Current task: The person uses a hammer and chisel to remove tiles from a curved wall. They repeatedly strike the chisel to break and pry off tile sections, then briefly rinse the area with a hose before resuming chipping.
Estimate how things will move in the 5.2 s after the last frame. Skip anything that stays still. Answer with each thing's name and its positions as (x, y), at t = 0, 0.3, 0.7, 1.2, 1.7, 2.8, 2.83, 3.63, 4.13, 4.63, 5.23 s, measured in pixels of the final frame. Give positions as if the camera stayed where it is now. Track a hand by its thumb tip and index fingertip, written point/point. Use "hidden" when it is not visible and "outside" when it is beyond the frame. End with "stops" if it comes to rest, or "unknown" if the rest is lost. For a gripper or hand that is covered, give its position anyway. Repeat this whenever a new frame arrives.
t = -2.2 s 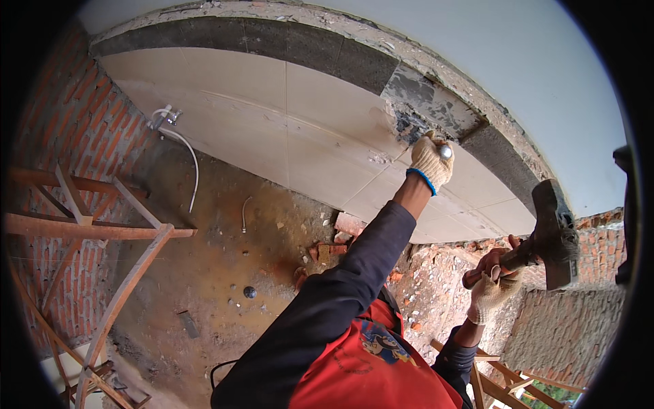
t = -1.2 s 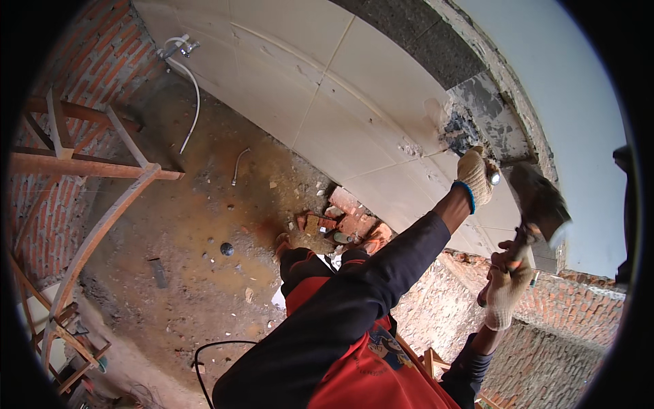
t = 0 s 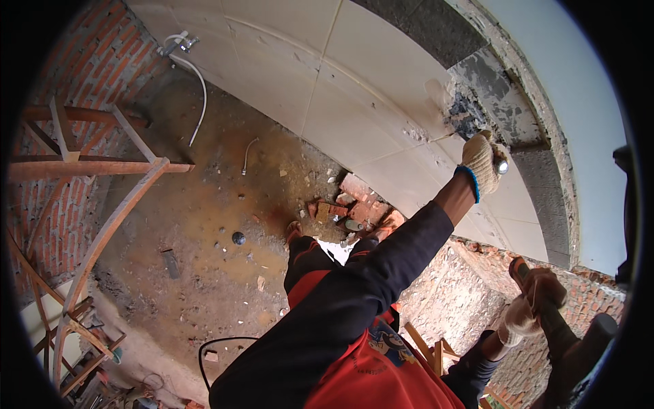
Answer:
metal chisel: (498, 161) (498, 159) (500, 159) (501, 156) (502, 154) (499, 149) (499, 148) (494, 152) (411, 178) (400, 194) (447, 166)
sledgehammer with orange-black handle: (557, 329) (523, 221) (524, 232) (569, 352) (584, 303) (535, 219) (544, 231) (477, 261) hidden hidden (386, 304)
left hand: (487, 136)/(487, 134) (489, 131)/(487, 134) (491, 134)/(491, 136) (490, 135)/(490, 129) (491, 135)/(490, 131) (490, 131)/(490, 132) (491, 131)/(489, 132) (487, 135)/(487, 137) (424, 179)/(422, 189) (406, 195)/(405, 200) (455, 155)/(456, 170)
right hand: (534, 275)/(535, 266) (500, 254)/(500, 242) (508, 248)/(511, 239) (561, 307)/(560, 302) (551, 288)/(554, 271) (513, 249)/(515, 234) (526, 251)/(529, 236) (463, 272)/(465, 266) (421, 283)/(415, 282) (378, 309)/(373, 311) (377, 315)/(372, 317)

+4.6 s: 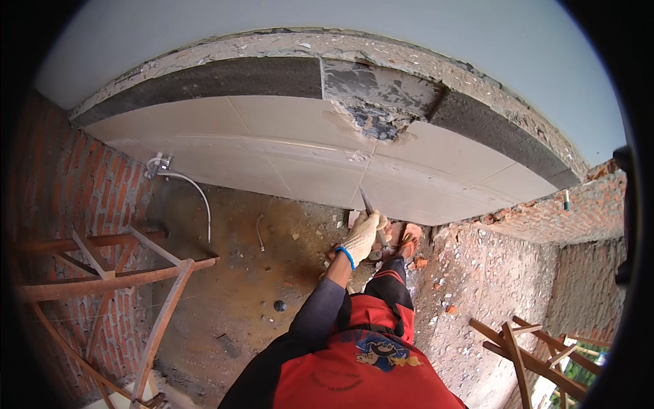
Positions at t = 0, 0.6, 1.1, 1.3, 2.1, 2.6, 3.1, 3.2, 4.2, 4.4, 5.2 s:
metal chisel: (372, 215) (388, 170) (387, 165) (389, 165) (390, 163) (387, 163) (391, 162) (388, 157) (388, 158) (392, 165) (393, 167)
sledgehammer with orange-black handle: hidden (422, 314) (433, 309) (429, 314) (475, 287) (441, 272) (448, 285) (419, 215) (418, 208) (451, 261) (438, 267)
left hand: (378, 213)/(380, 217) (391, 156)/(398, 169) (387, 146)/(389, 155) (390, 149)/(392, 157) (393, 145)/(394, 151) (392, 148)/(393, 153) (392, 144)/(393, 147) (392, 145)/(393, 146) (396, 147)/(397, 152) (394, 148)/(393, 150) (391, 145)/(395, 154)
right hand: (414, 322)/(410, 325) (417, 327)/(413, 331) (426, 328)/(426, 331) (428, 328)/(430, 332) (448, 269)/(452, 259) (409, 252)/(412, 240) (419, 251)/(419, 248) (413, 238)/(414, 234) (412, 244)/(415, 237) (437, 254)/(430, 245) (419, 290)/(422, 282)

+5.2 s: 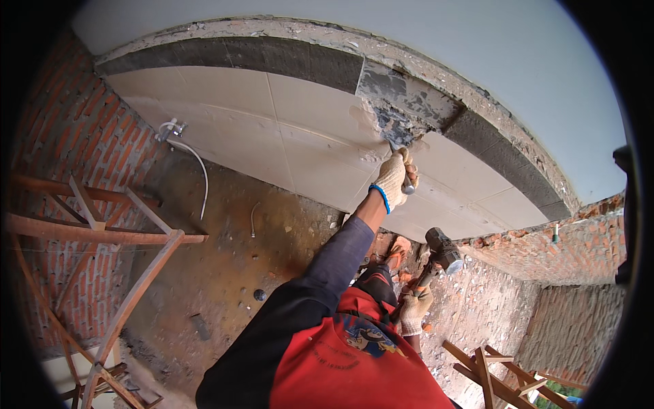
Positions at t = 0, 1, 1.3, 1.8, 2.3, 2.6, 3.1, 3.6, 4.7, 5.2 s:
metal chisel: (403, 171) (400, 162) (394, 167) (399, 168) (401, 168) (400, 164) (403, 167) (403, 167) (349, 183) (285, 267)
sledgehammer with orange-black handle: (428, 272) (422, 221) (449, 304) (432, 285) (435, 291) (422, 236) (442, 251) (437, 245) (424, 227) (400, 304)
left hand: (404, 151)/(407, 159) (408, 150)/(409, 149) (402, 153)/(399, 155) (404, 155)/(405, 156) (405, 155)/(405, 157) (407, 156)/(406, 158) (408, 153)/(410, 153) (407, 154)/(408, 155) (355, 171)/(359, 176) (294, 262)/(293, 266)
right hand: (407, 291)/(411, 285) (411, 243)/(412, 237) (421, 252)/(423, 248) (414, 257)/(425, 237) (412, 262)/(412, 260) (412, 250)/(411, 240) (431, 258)/(427, 255) (418, 267)/(425, 256) (404, 249)/(405, 246) (396, 318)/(394, 322)

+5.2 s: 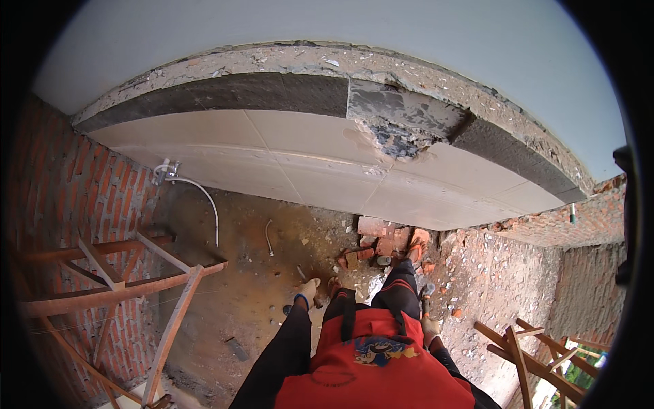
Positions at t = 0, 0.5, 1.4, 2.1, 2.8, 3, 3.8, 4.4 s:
metal chisel: (309, 286) (296, 306) (316, 310) (391, 195) (392, 174) (395, 173) (406, 174) (414, 169)
sledgehammer with orange-black handle: (426, 303) (418, 324) (403, 356) (416, 339) (521, 334) (540, 363) (486, 315) (471, 288)
left hand: (316, 280)/(317, 284) (302, 297)/(302, 303) (322, 309)/(322, 314) (398, 184)/(401, 193) (393, 154)/(395, 165) (393, 150)/(396, 159) (402, 148)/(402, 155) (407, 146)/(409, 144)
right hand: (424, 318)/(423, 321) (404, 346)/(403, 349) (402, 360)/(398, 366) (412, 348)/(407, 354) (492, 347)/(506, 328) (514, 353)/(542, 319) (442, 275)/(447, 269) (435, 258)/(437, 254)

